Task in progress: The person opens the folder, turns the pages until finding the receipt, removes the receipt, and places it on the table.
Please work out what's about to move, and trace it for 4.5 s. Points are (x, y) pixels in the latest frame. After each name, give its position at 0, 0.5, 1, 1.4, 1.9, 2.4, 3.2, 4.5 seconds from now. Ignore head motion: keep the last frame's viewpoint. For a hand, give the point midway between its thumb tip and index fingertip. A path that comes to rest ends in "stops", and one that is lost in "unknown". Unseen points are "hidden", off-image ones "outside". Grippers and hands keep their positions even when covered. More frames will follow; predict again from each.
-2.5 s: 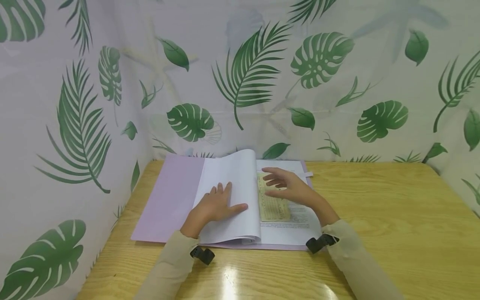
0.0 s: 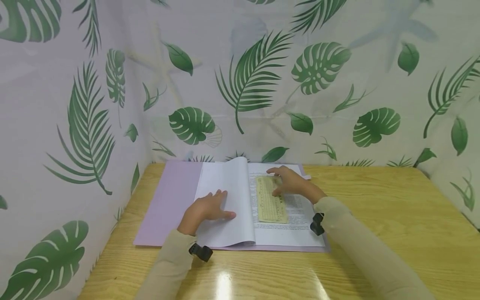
yellow paper receipt: (271, 199) (270, 201) (273, 202) (278, 198) (288, 189) (313, 172) (343, 178) (343, 189)
right hand: (274, 180) (277, 180) (286, 177) (294, 173) (309, 169) (338, 164) (365, 176) (367, 182)

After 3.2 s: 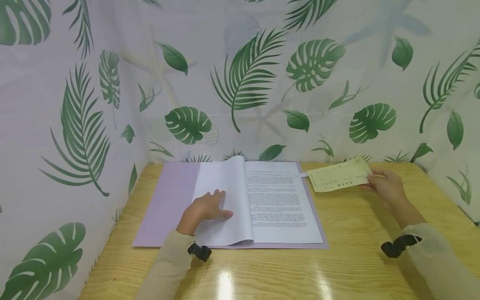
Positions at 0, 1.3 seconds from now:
yellow paper receipt: (340, 175) (340, 186)

